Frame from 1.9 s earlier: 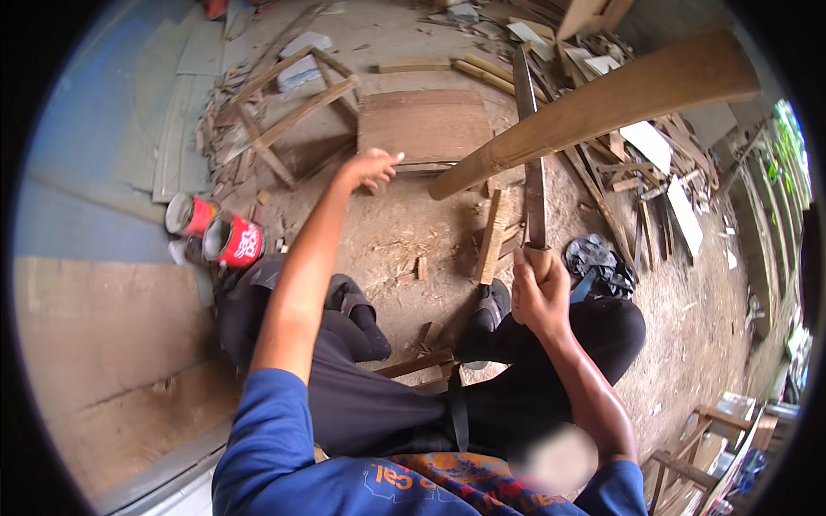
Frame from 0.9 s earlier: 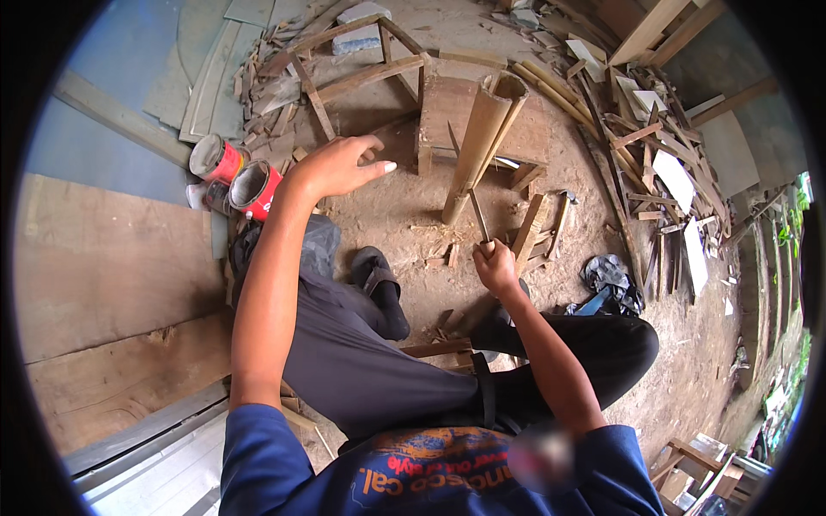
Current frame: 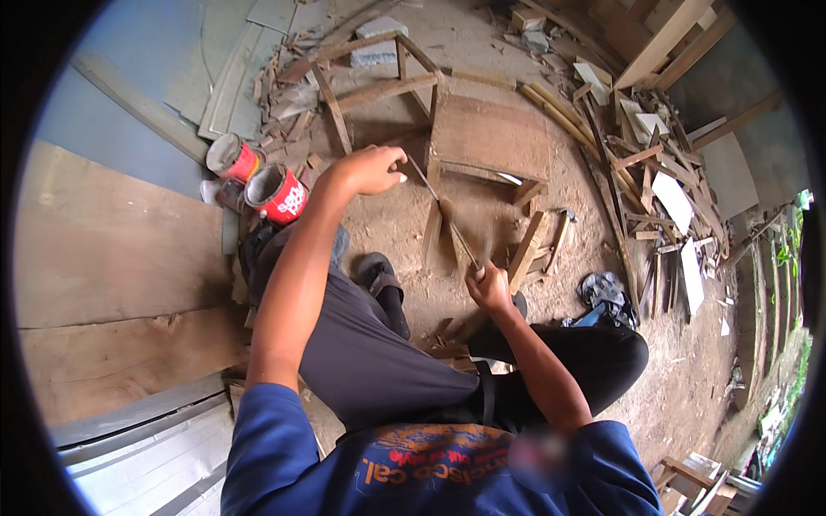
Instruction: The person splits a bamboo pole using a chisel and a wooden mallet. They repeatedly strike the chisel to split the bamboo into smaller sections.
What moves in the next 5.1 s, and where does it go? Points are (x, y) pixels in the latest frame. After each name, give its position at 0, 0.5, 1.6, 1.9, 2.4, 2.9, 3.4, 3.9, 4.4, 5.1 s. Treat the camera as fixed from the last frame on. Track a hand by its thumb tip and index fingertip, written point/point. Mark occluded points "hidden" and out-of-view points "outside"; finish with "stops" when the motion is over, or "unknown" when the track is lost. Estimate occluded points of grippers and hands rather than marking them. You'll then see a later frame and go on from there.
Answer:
bamboo pole: (452, 239) (582, 201) (501, 168) (590, 165) (497, 170) (511, 191) (605, 179) (501, 163) (504, 180) (503, 181)
machete: (447, 217) (503, 187) (481, 209) (526, 179) (479, 215) (485, 224) (526, 178) (485, 216) (483, 226) (482, 224)
left hand: (398, 179)/(401, 161) (388, 183)/(379, 166) (401, 177)/(390, 159) (392, 184)/(381, 167) (405, 178)/(393, 160) (391, 183)/(379, 166) (391, 183)/(379, 166) (403, 174)/(390, 157) (386, 180)/(373, 164) (385, 177)/(373, 161)
right hand: (467, 272)/(476, 268) (482, 262)/(489, 264) (480, 262)/(485, 267) (491, 249)/(494, 253) (482, 270)/(487, 274) (481, 271)/(486, 276) (491, 249)/(494, 255) (485, 270)/(489, 273) stops

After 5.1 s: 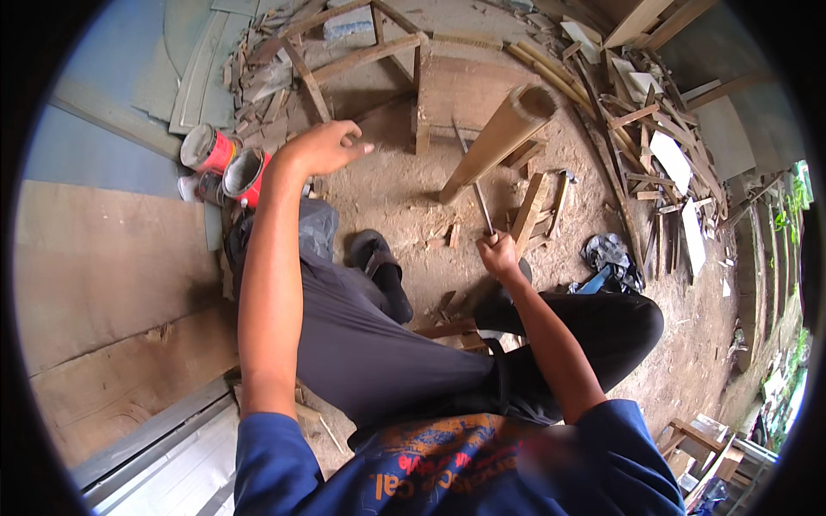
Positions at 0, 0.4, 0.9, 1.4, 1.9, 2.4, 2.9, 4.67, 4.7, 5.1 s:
bamboo pole: (497, 141) (572, 93) (492, 142) (515, 152) (602, 105) (488, 140) (512, 149) (341, 149) (340, 148) (384, 117)
machete: (478, 188) (507, 135) (470, 186) (490, 189) (517, 126) (470, 186) (489, 183) (371, 180) (371, 181) (402, 171)
wooden-handled claw hammer: (560, 203) (560, 203) (560, 203) (560, 203) (560, 203) (560, 203) (560, 203) (557, 202) (557, 201) (582, 169)
left hand: (369, 146)/(354, 130) (377, 144)/(361, 129) (383, 138)/(369, 124) (365, 149)/(351, 134) (373, 143)/(357, 129) (372, 138)/(356, 123) (358, 150)/(341, 135) (382, 225)/(369, 231) (382, 224)/(369, 230) (399, 210)/(382, 208)
right hand: (481, 238)/(486, 245) (495, 207)/(499, 217) (477, 242)/(483, 245) (487, 235)/(491, 243) (492, 202)/(497, 213) (476, 237)/(481, 240) (487, 231)/(489, 239) (543, 226)/(554, 231) (543, 225)/(554, 230) (572, 182)/(566, 197)

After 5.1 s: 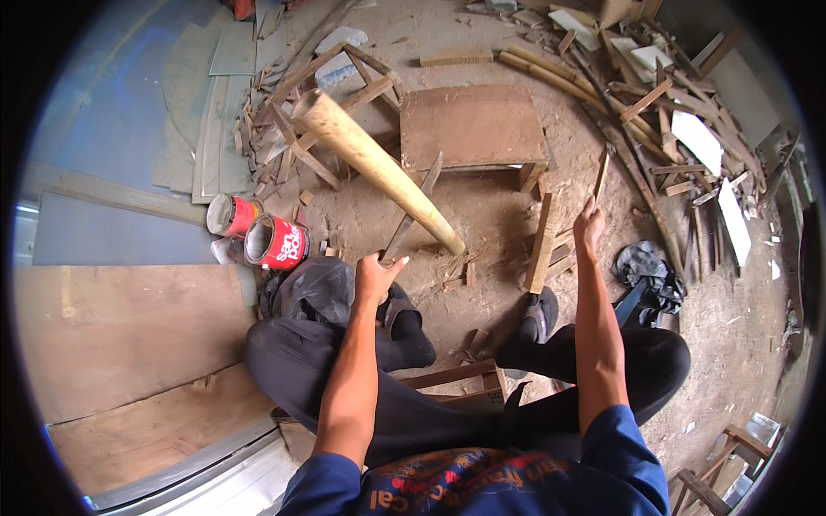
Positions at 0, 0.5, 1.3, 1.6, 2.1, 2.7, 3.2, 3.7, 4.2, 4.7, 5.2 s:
bamboo pole: (378, 168) (448, 147) (449, 145) (450, 145) (464, 147) (450, 145) (450, 143) (460, 145) (472, 144) (477, 147) (468, 148)
machete: (407, 219) (439, 210) (438, 211) (439, 210) (446, 209) (442, 209) (441, 206) (445, 209) stops
wooden-handled claw hammer: (600, 181) (577, 151) (501, 204) (502, 188) (505, 198) (512, 185) (500, 190) (518, 173) (509, 199) (511, 185) (527, 171)
left hand: (407, 260)/(392, 259) (420, 248)/(409, 243) stops
right hand: (591, 197)/(588, 214) (572, 206)/(575, 209) (524, 248)/(530, 228) (524, 242)/(531, 222) (525, 235)/(534, 228) (527, 241)/(535, 235) (518, 245)/(527, 231) (519, 225)/(530, 225) (518, 230)/(532, 237) (521, 219)/(529, 231) (530, 220)/(539, 229)

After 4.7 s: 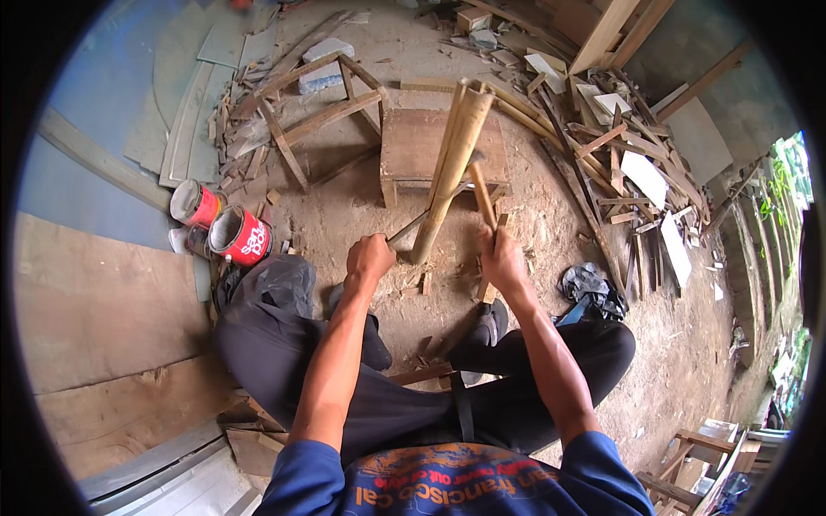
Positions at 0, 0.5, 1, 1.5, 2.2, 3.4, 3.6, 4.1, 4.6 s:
bamboo pole: (452, 165) (443, 166) (414, 147) (420, 163) (426, 164) (426, 162) (438, 159) (431, 164) (425, 164)
machete: (419, 219) (417, 219) (403, 205) (403, 219) (406, 220) (404, 219) (413, 214) (406, 219) (402, 218)
wooden-handled claw hammer: (484, 197) (500, 186) (502, 192) (457, 193) (478, 188) (480, 176) (470, 205) (474, 186) (477, 173)
left hand: (386, 250)/(383, 246) (389, 254)/(380, 245) (379, 244)/(369, 241) (380, 254)/(370, 248) (381, 255)/(371, 249) (376, 253)/(368, 246) (379, 250)/(372, 243) (375, 250)/(368, 243) (372, 254)/(366, 246)
right hand: (488, 228)/(493, 240) (497, 228)/(503, 238) (496, 236)/(502, 249) (460, 236)/(470, 244) (476, 235)/(487, 243) (478, 228)/(485, 235) (473, 236)/(483, 246) (475, 227)/(485, 240) (474, 226)/(480, 240)

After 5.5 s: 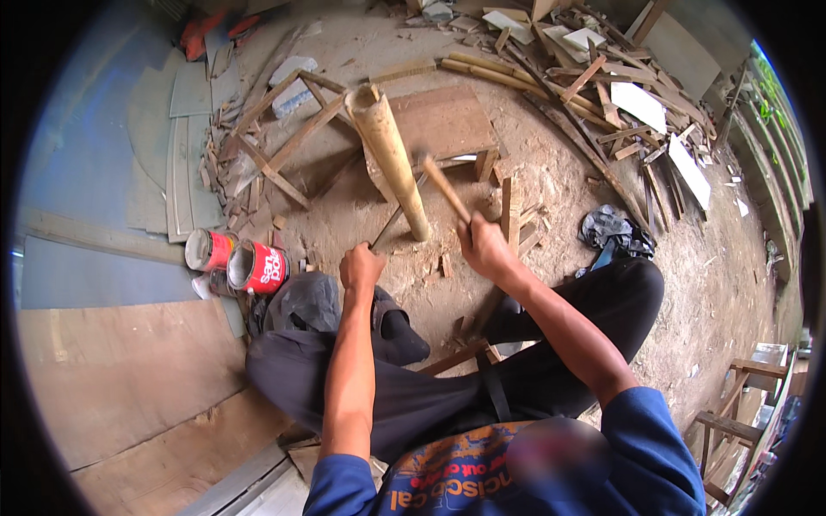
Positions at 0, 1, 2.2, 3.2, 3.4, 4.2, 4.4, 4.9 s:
wooden-handled claw hammer: (448, 193) (440, 159) (443, 150) (440, 187) (442, 144) (434, 157) (436, 184) (431, 155)
right hand: (459, 220)/(470, 225) (454, 203)/(468, 218) (454, 202)/(463, 213) (451, 214)/(466, 224) (453, 197)/(464, 209) (446, 204)/(460, 219) (450, 213)/(464, 226) (447, 201)/(464, 218)

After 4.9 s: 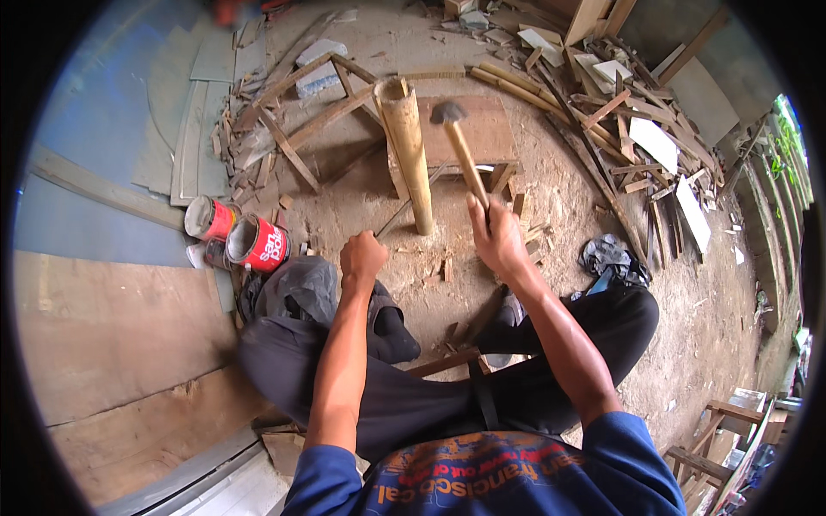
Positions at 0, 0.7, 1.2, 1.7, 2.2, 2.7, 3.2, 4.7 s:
wooden-handled claw hammer: (463, 159) (463, 180) (463, 157) (467, 179) (456, 197) (454, 168) (468, 159) (481, 147)
right hand: (472, 206)/(484, 226) (470, 216)/(480, 233) (471, 208)/(479, 224) (464, 221)/(476, 235) (464, 221)/(475, 239) (467, 205)/(473, 228) (472, 206)/(472, 229) (484, 194)/(485, 218)

